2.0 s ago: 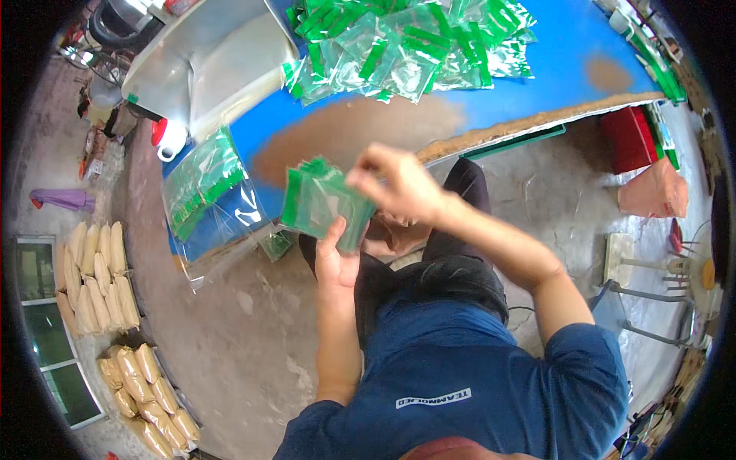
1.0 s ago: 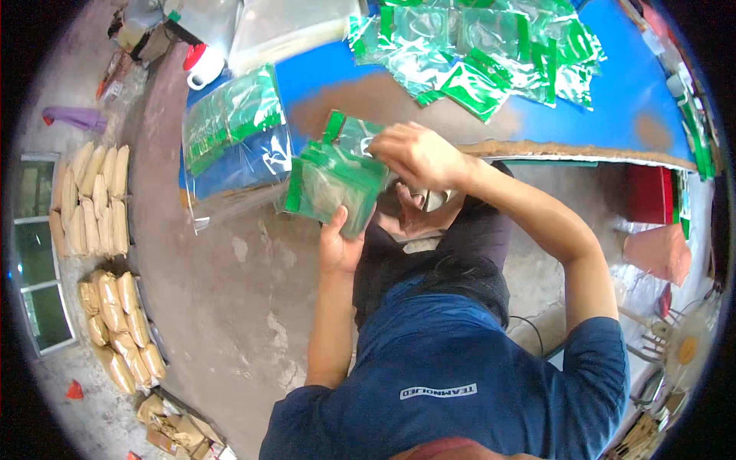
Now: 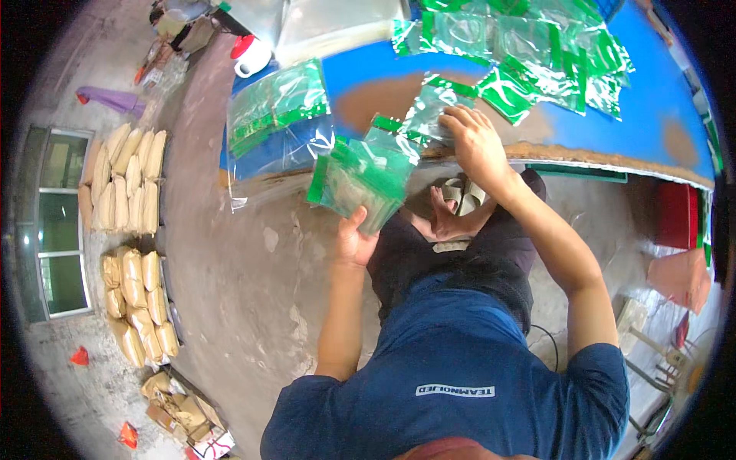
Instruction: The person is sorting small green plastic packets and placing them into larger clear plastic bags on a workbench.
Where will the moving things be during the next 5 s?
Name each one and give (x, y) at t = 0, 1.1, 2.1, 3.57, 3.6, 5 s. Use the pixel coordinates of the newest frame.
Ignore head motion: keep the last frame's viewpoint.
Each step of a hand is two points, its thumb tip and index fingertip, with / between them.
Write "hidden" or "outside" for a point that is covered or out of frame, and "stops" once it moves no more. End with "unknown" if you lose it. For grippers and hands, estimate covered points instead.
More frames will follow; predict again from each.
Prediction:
stack of green packets: (360, 184) (384, 193) (400, 176) (414, 168) (413, 169) (393, 95)
small clear packet with green top: (509, 91) (442, 132) hidden hidden hidden hidden
left hand: (362, 210)/(360, 187) (375, 204)/(398, 176) (389, 208)/(400, 183) (396, 206)/(410, 183) (395, 206)/(411, 183) (413, 131)/(388, 78)
right hand: (454, 138)/(443, 119) (469, 149)/(471, 134) (471, 145)/(483, 127) (491, 108)/(496, 95) (501, 102)/(508, 86) (413, 141)/(432, 64)

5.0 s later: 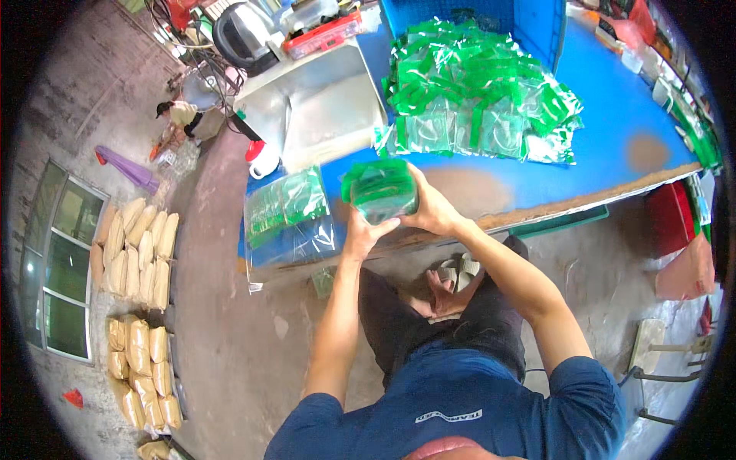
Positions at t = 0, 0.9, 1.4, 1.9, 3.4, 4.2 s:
stack of green packets: (381, 191) (382, 193) (386, 183) (396, 196) (417, 174) (427, 169)
left hand: (399, 219)/(376, 177) (399, 216)/(359, 170) (404, 218)/(389, 179) (412, 228)/(393, 187) (414, 187)/(395, 165) (322, 240)/(296, 226)
right hand: (400, 227)/(409, 160) (402, 224)/(403, 166) (404, 217)/(406, 171) (408, 224)/(409, 179) (425, 203)/(437, 145) (438, 186)/(455, 143)

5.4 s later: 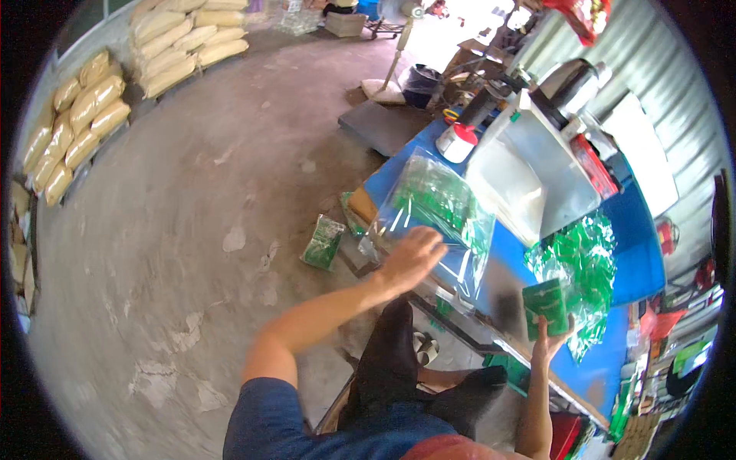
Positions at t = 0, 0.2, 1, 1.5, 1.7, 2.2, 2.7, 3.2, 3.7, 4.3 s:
stack of green packets: (546, 308) (531, 306) (499, 317) (486, 239) (495, 257) (493, 246) hidden hidden hidden hidden
large clear plastic bag of green packets: (437, 216) (435, 223) (458, 237) (469, 245) (457, 257) (455, 254) (463, 264) (472, 277) (476, 280) (472, 284)
left hand: (438, 256)/(445, 247) (438, 258)/(444, 250) (483, 264)/(487, 257) (514, 270)/(515, 262) (502, 235)/(493, 216) (462, 220)/(453, 210) (478, 242)/(466, 221) (484, 263)/(474, 240) (486, 262)/(475, 237) (497, 272)/(492, 247)
right hand: (543, 317)/(567, 311) (528, 317)/(561, 309) (514, 319)/(505, 301) (481, 250)/(473, 243) (503, 260)/(486, 245) (496, 241)/(489, 242) (504, 283)/(511, 274) (487, 312)/(506, 287) (522, 297)/(512, 298) (526, 279)/(509, 288)

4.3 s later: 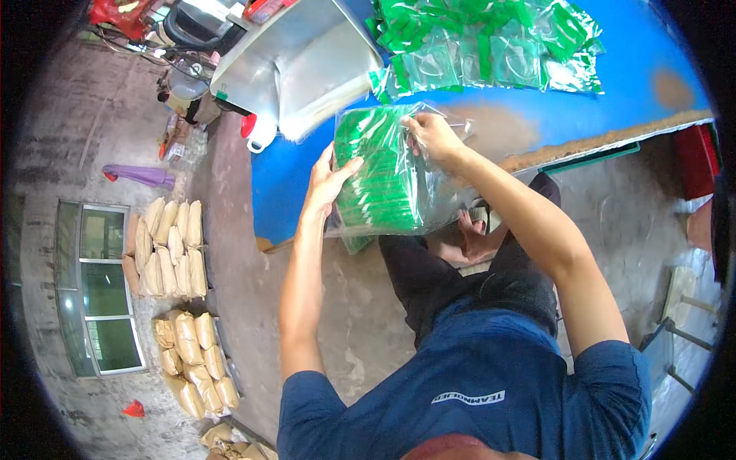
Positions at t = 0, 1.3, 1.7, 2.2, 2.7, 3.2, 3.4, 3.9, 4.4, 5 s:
large clear plastic bag of green packets: (385, 170) (395, 170) (386, 160) (382, 165) (384, 163) (366, 173) (366, 177) (383, 163) (386, 156) (368, 164)
left hand: (360, 158)/(348, 140) (374, 189)/(340, 152) (325, 156)/(322, 129) (376, 253)/(358, 250) (390, 260)/(378, 261) (377, 265)/(367, 267) (366, 275)/(366, 274) (325, 170)/(304, 164) (335, 165)/(305, 157) (345, 251)/(349, 238)
right hand: (396, 118)/(404, 139) (417, 211)/(418, 214) (389, 234)/(372, 216) (399, 241)/(384, 220) (380, 238)/(362, 219) (372, 237)/(356, 228) (378, 259)/(373, 252) (392, 274)/(395, 267) (637, 221)/(642, 224) (470, 177)/(454, 168)

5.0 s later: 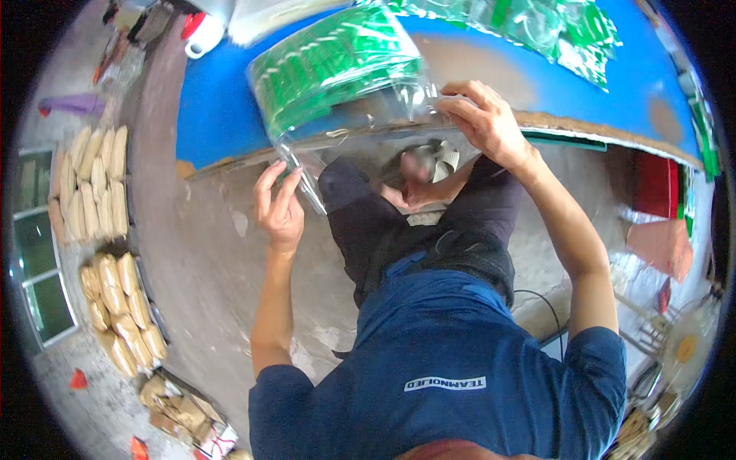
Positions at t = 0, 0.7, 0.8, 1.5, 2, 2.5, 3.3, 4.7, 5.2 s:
large clear plastic bag of green packets: (339, 78) (326, 36) (339, 48) (328, 68) (351, 111) (349, 114) (348, 161) hidden hidden
left hand: (288, 181)/(297, 166) (164, 59)/(172, 53) (183, 63)/(192, 57) (186, 104)/(207, 102) (238, 138)/(253, 158) (232, 129)/(236, 139) (282, 182)/(300, 161) (334, 184)/(360, 180) (470, 242)/(474, 220)
right hand: (457, 120)/(443, 104) outside outside outside/(415, 6) (436, 92)/(444, 108) (450, 78)/(463, 80) (365, 136)/(383, 105) (460, 7)/outside (473, 3)/outside

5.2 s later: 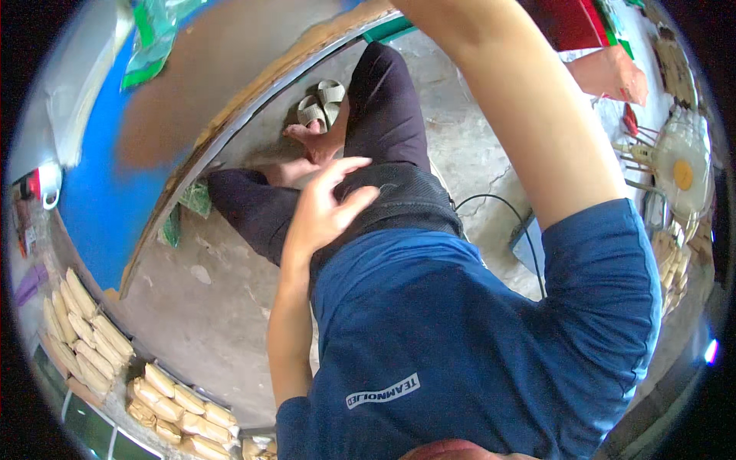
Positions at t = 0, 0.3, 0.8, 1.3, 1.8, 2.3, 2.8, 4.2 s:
heap of loose green packets: (159, 25) outside outside outside outside outside outside outside
small bunch of clear green-topped packets: hidden hidden hidden hidden hidden hidden (268, 1) (190, 182)
left hand: (371, 190)/(364, 162) (441, 207)/(440, 179) (434, 197)/(429, 155) (228, 140)/(203, 116) (289, 2)/outside (181, 74)/(140, 71) (189, 126)/(172, 120) (209, 183)/(202, 169)
right hand: outside outside (199, 19)/outside outside outside outside outside (158, 138)/(154, 134)

